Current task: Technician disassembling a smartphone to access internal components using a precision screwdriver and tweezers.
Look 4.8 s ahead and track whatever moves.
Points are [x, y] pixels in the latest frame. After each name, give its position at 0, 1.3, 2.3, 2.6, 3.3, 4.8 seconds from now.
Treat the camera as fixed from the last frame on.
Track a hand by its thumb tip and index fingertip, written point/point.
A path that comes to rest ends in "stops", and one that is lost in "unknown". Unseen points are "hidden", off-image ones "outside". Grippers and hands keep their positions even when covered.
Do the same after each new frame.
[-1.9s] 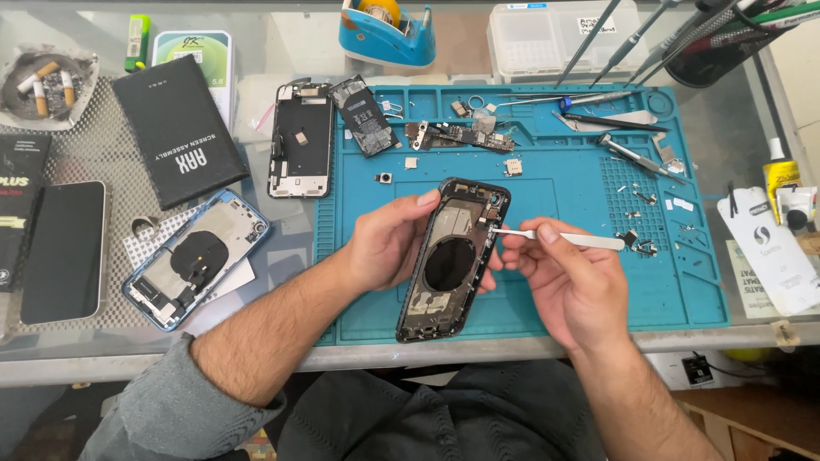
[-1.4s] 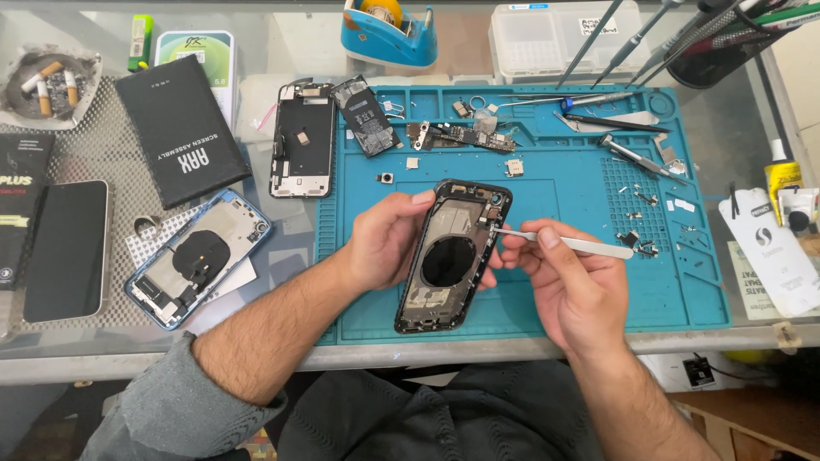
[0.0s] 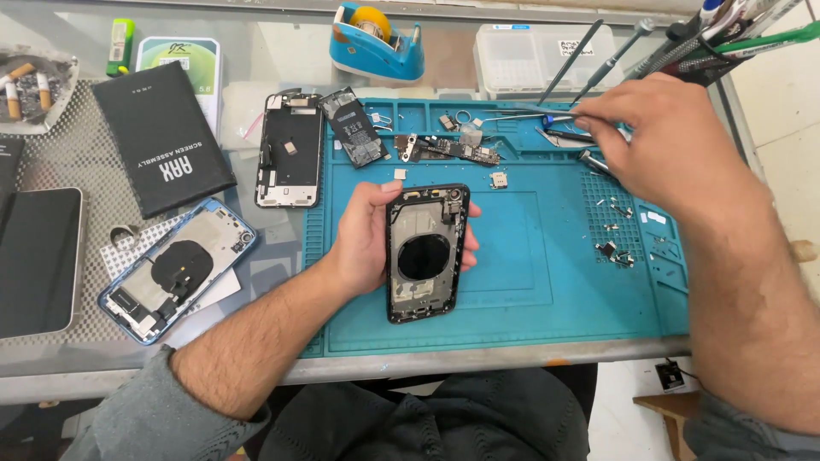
silver metal tweezers: [577, 118] [536, 130] stops
black tweezers: [574, 137] [585, 138] [511, 172] [486, 186] [479, 205] [473, 197]
left hand: [398, 187]/[476, 215] [400, 187]/[472, 222] [395, 186]/[452, 200] [398, 198]/[448, 201] [403, 201]/[447, 203] [414, 207]/[467, 189]
right hand: [585, 124]/[577, 113] [609, 156]/[609, 150] [524, 197]/[535, 187] [475, 216]/[472, 198] [457, 225]/[458, 216] [471, 220]/[474, 206]

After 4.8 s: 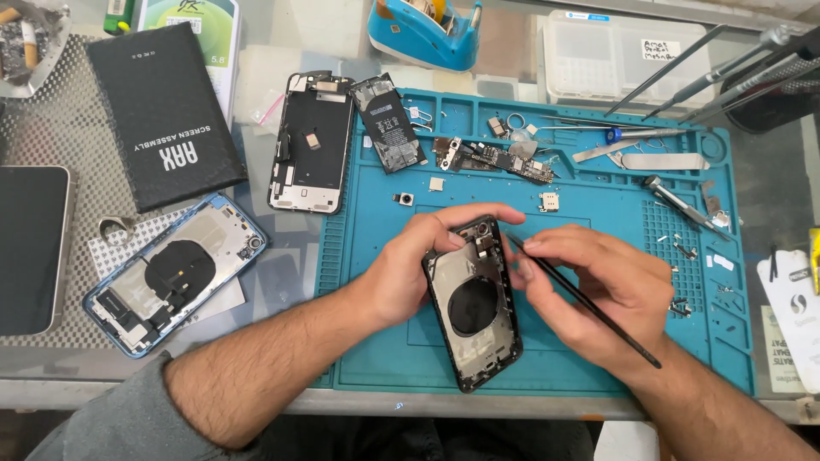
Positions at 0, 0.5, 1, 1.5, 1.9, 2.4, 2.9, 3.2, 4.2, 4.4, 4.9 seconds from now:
black tweezers: [584, 301] [619, 273] [573, 282] [574, 271] [570, 255] [601, 263] [526, 287] [528, 297] [523, 296] [522, 296] [516, 295]
left hand: [458, 240]/[523, 223] [479, 248]/[521, 214] [475, 264]/[520, 230] [476, 264]/[518, 226] [462, 263]/[516, 223] [447, 232]/[494, 214] [453, 223]/[486, 219] [455, 230]/[485, 219] [451, 222]/[484, 219] [449, 222]/[482, 222] [444, 232]/[480, 228]
right hand: [524, 262]/[531, 247] [574, 248]/[566, 234] [493, 286]/[529, 259] [512, 269]/[531, 254] [511, 267]/[529, 244] [607, 281]/[571, 210] [500, 280]/[492, 249] [499, 279]/[484, 257] [501, 276]/[481, 252] [495, 275]/[481, 250] [496, 272]/[480, 250]

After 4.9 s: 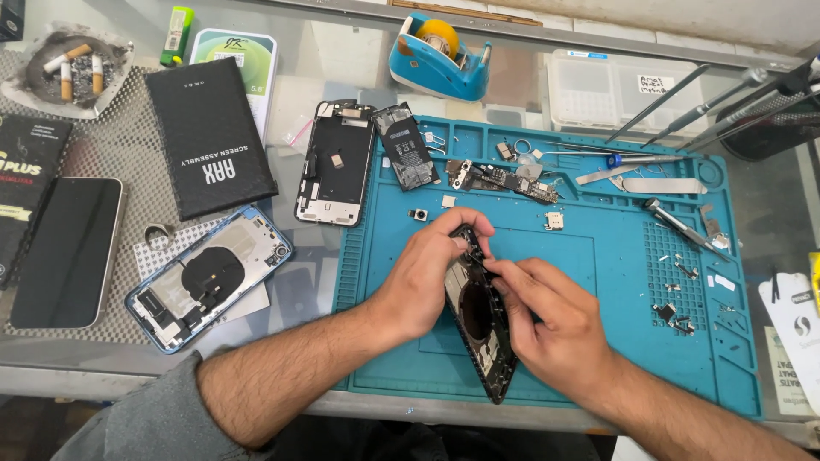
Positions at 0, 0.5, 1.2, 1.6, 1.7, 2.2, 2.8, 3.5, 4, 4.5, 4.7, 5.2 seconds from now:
left hand: [456, 243]/[489, 241] [453, 242]/[487, 244] [455, 242]/[482, 248] [456, 241]/[483, 245] [456, 241]/[485, 244] [455, 243]/[485, 248] [454, 247]/[487, 249] [454, 238]/[486, 240] [471, 240]/[479, 250] [464, 226]/[478, 250] stops

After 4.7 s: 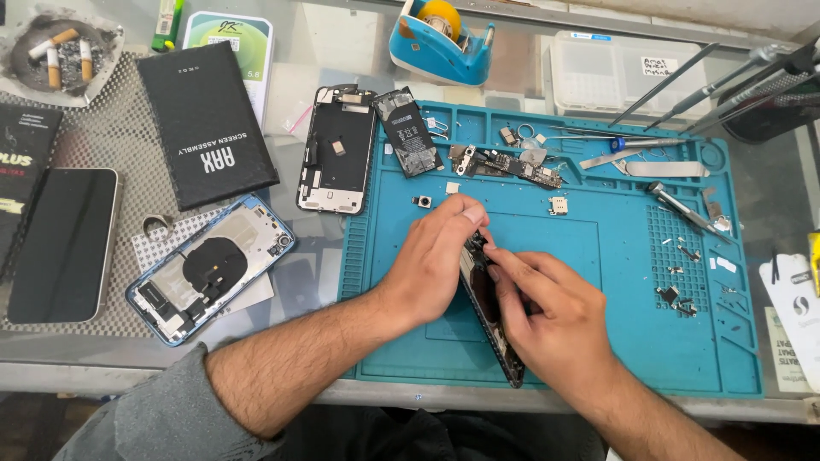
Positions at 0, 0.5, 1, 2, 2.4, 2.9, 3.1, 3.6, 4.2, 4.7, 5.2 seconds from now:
black tweezers: [528, 301] [529, 299] [527, 301] [524, 299] [524, 295] [524, 294] [525, 295] [525, 295] [522, 300] [509, 292] [508, 294]

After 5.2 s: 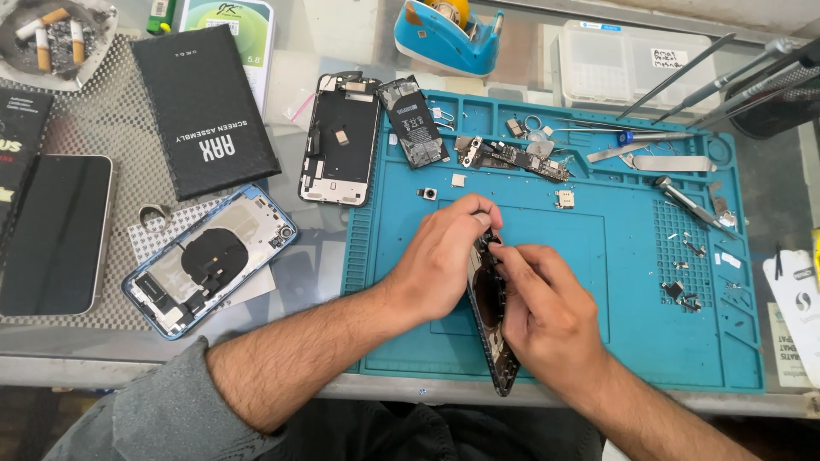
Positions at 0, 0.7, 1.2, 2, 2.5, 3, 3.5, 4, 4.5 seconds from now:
black phone housing frame: [491, 309] [488, 307] [480, 279] [482, 291] [480, 306] [478, 311] [479, 286] [479, 277] [494, 283]
black tweezers: [515, 288] [528, 298] [603, 267] [580, 245] [583, 258] [582, 260] [575, 245] [578, 219] [565, 242]
left hand: [477, 215]/[494, 236] [483, 213]/[513, 227] [495, 196]/[542, 220] [493, 212]/[547, 236] [484, 215]/[542, 261] [483, 216]/[544, 263] [467, 202]/[538, 226] [470, 201]/[533, 216] [503, 194]/[527, 211]
right hand: [517, 269]/[497, 247] [512, 261]/[498, 246] [579, 256]/[581, 236] [547, 251]/[539, 222] [546, 267]/[537, 235] [544, 269]/[535, 238] [540, 249]/[533, 220] [564, 229]/[565, 193] [545, 234]/[549, 199]

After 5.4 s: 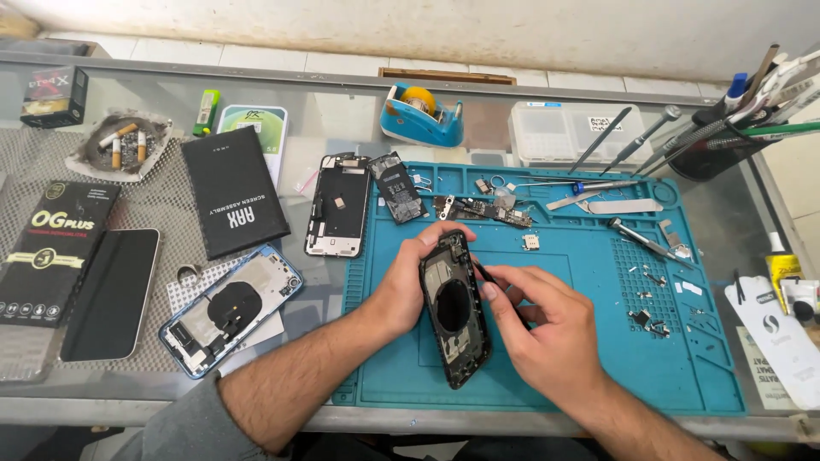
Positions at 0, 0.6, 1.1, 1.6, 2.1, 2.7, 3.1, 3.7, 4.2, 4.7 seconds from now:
black phone housing frame: [455, 309] [455, 310] [454, 309] [454, 309] [455, 309] [464, 316] [464, 322] stops
black tweezers: [500, 292] [501, 302] [499, 300] [498, 299] [500, 303] [498, 310] [497, 317] [499, 324] [506, 330] [507, 331]
left hand: [431, 239]/[471, 241] [433, 249]/[475, 251] [432, 250]/[475, 251] [434, 250]/[475, 251] [435, 251]/[474, 256] [451, 250]/[472, 262] [457, 251]/[467, 271] [466, 272]/[472, 280] [460, 272]/[475, 283] [457, 265]/[480, 276]
right hand: [489, 289]/[486, 270] [478, 294]/[481, 271] [475, 292]/[477, 276] [475, 291]/[476, 275] [475, 291]/[474, 273] [475, 292]/[472, 278] [475, 299]/[473, 283] [484, 321]/[485, 301] [483, 315]/[486, 295] [483, 313]/[485, 296]

